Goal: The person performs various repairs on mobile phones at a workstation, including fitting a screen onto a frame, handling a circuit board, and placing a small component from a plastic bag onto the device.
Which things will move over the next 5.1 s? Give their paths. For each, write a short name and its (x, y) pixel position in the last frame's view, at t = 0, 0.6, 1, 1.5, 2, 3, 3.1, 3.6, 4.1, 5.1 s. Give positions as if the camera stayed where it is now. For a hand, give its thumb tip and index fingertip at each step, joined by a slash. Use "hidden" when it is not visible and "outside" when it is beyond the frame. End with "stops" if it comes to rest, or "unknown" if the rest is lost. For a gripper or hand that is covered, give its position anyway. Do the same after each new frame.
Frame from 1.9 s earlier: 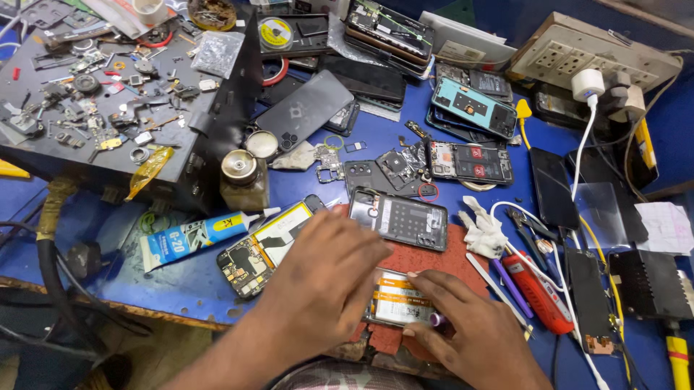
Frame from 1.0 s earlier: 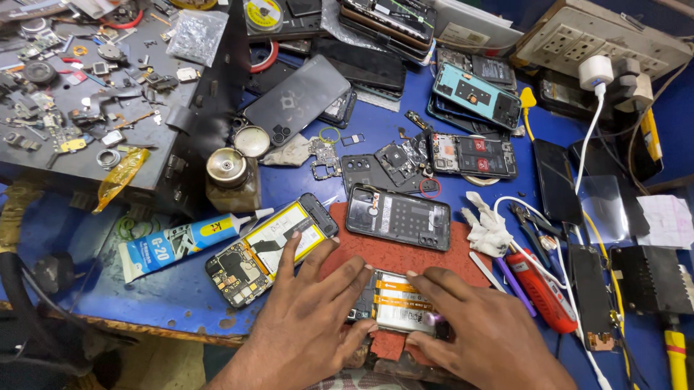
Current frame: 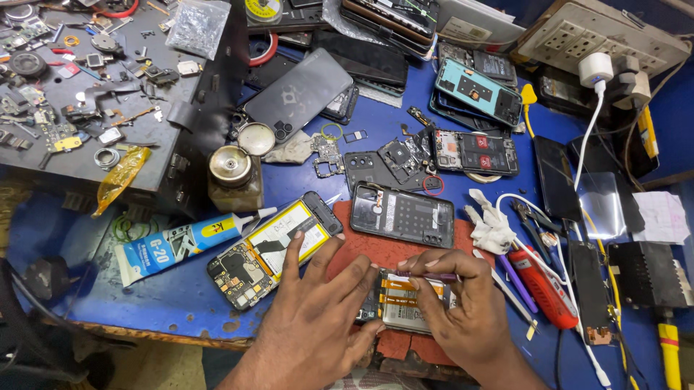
purple precision screwdriver: (425, 276) (416, 272) hidden hidden hidden (418, 280) (401, 290) (439, 299) (444, 261) (458, 272)
right hand: (419, 284)/(436, 265) (406, 284)/(417, 263) (402, 297)/(391, 272) (394, 293)/(388, 272) (395, 291)/(392, 271) (422, 286)/(399, 265) (407, 294)/(390, 270) (441, 304)/(421, 281) (466, 247)/(438, 259) (440, 281)/(439, 273)

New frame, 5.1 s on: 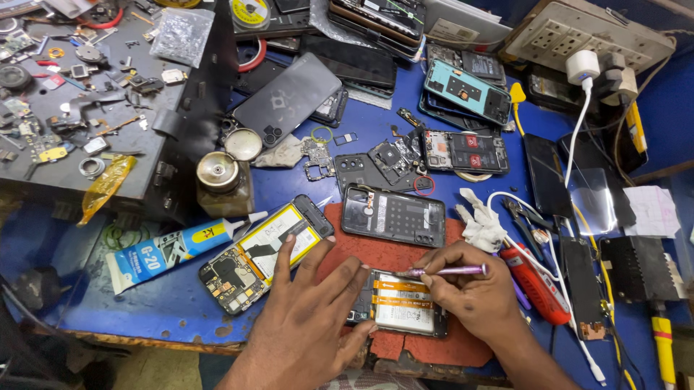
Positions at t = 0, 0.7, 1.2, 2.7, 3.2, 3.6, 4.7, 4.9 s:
purple precision screwdriver: (447, 271) (484, 285) (530, 280) (477, 295) stops
small black camera lens cover: hidden hidden hidden hidden (407, 297) (422, 352) (398, 321) (393, 335)
left hand: (370, 328)/(361, 269) (369, 325)/(358, 268) (372, 330)/(369, 266) (313, 315)/(326, 295) (403, 339)/(397, 310) (397, 353)/(407, 327) (378, 326)/(386, 304) (365, 341)/(381, 319)
right hand: (431, 281)/(430, 273) (469, 292)/(469, 284) (511, 288)/(520, 272) (422, 246)/(419, 224) (422, 290)/(414, 277) (453, 327)/(448, 318) (429, 303)/(417, 310) (410, 332)/(402, 327)

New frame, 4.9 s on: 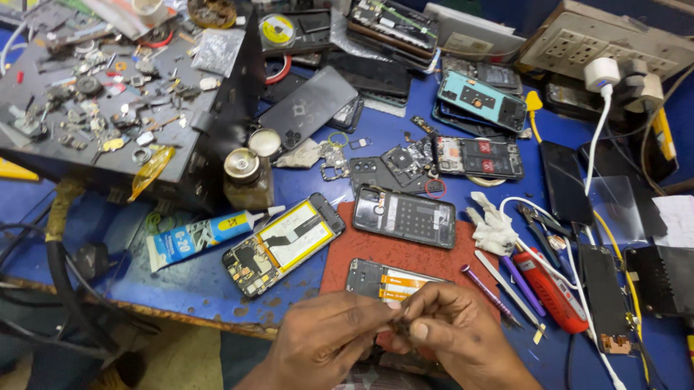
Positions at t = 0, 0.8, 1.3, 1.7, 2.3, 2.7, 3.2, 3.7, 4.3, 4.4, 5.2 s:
black phone back cover: (403, 218) (403, 218) (403, 218) (407, 215) (409, 228) (406, 236) (413, 238) (412, 266) (413, 266) (411, 259) (402, 248)
small black camera lens cover: (399, 320) (348, 297) hidden hidden hidden hidden hidden hidden hidden hidden hidden
fingerprint sensor with flex cable: (378, 208) (378, 208) (378, 208) (383, 206) hidden hidden hidden (401, 242) (401, 242) (400, 239) (404, 254)
left hand: (372, 322)/(386, 300) (321, 300)/(331, 284) (324, 315)/(341, 292) (340, 336)/(358, 304) (333, 325)/(352, 299) (331, 323)/(350, 299) (365, 273)/(354, 220) (391, 258)/(391, 236) (395, 259)/(398, 242) (393, 255)/(398, 243) (399, 265)/(399, 253)
right hand: (417, 319)/(409, 316) (363, 325)/(355, 301) (386, 321)/(369, 294) (446, 235)/(446, 211) (425, 251)/(431, 214) (442, 252)/(429, 227) (452, 274)/(444, 243) (432, 293)/(420, 274) (431, 288)/(436, 246) (443, 269)/(464, 243) (412, 268)/(421, 258)

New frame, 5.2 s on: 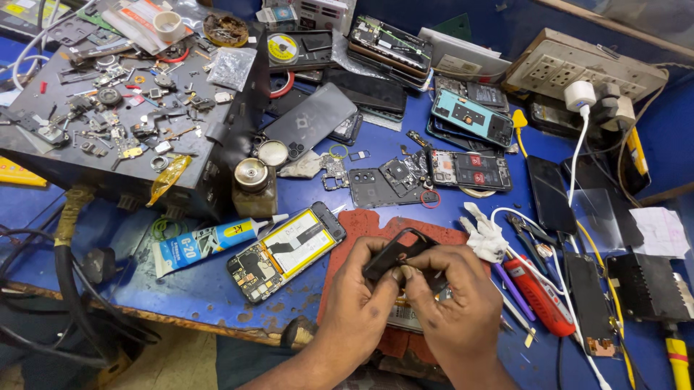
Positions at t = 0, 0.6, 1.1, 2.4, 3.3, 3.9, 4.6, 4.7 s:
black phone back cover: (399, 256) (338, 230) (349, 263) (295, 243) stops
fingerprint sensor with flex cable: (401, 261) (392, 294) hidden (378, 299) (365, 291) stops
left hand: (397, 271)/(397, 259) (316, 243)/(309, 226) (323, 269)/(332, 248) (268, 257)/(271, 244) (269, 258)/(272, 241) (269, 260)/(272, 243) stops
right hand: (411, 273)/(418, 263) (407, 301)/(411, 292) (402, 307)/(412, 297) (389, 295)/(387, 290) (378, 291)/(381, 283) (376, 292)/(379, 281) (378, 296)/(384, 284) (384, 295)/(382, 282)

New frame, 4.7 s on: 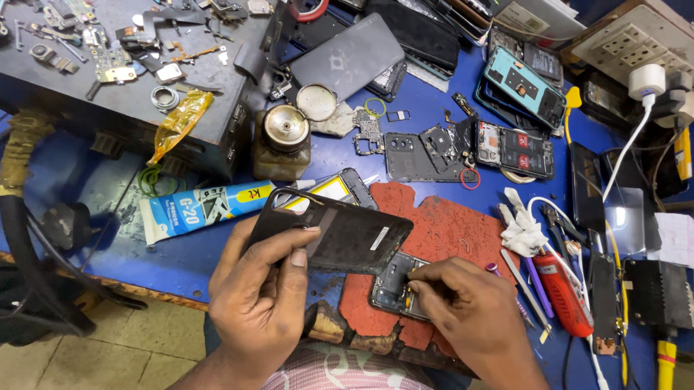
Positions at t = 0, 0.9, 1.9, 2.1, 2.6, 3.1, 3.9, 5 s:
right hand: (418, 290)/(417, 275) (417, 295)/(413, 278) (402, 294)/(417, 278) (406, 292)/(420, 278) (407, 292)/(421, 277) (408, 297)/(420, 279) stops

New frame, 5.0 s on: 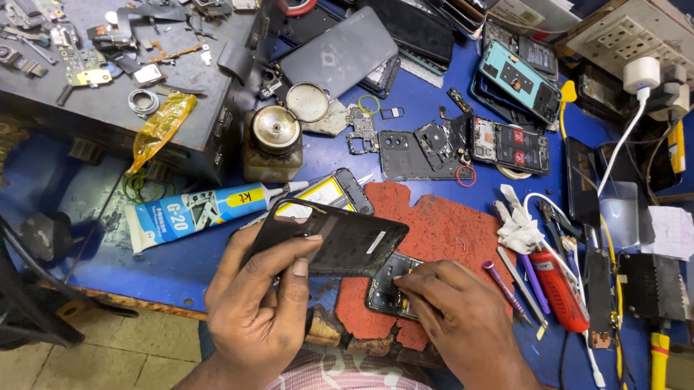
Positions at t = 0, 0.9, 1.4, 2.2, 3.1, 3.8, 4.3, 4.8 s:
purple precision screwdriver: (505, 290) (505, 290) (505, 290) (509, 289) (491, 335) (463, 333) (461, 330) (465, 327)
black phone back cover: (329, 238) (330, 234) (329, 237) (406, 257) (470, 254) stops
left hand: (301, 258)/(306, 237) (301, 252)/(308, 233) (304, 256)/(309, 235) (391, 284)/(418, 266) (426, 289)/(413, 282) (422, 287)/(411, 282) stops
right hand: (408, 297)/(404, 282) (408, 305)/(408, 291) (410, 306)/(412, 289) (533, 290)/(535, 274) (456, 329)/(473, 324) (427, 328)/(440, 319) stops

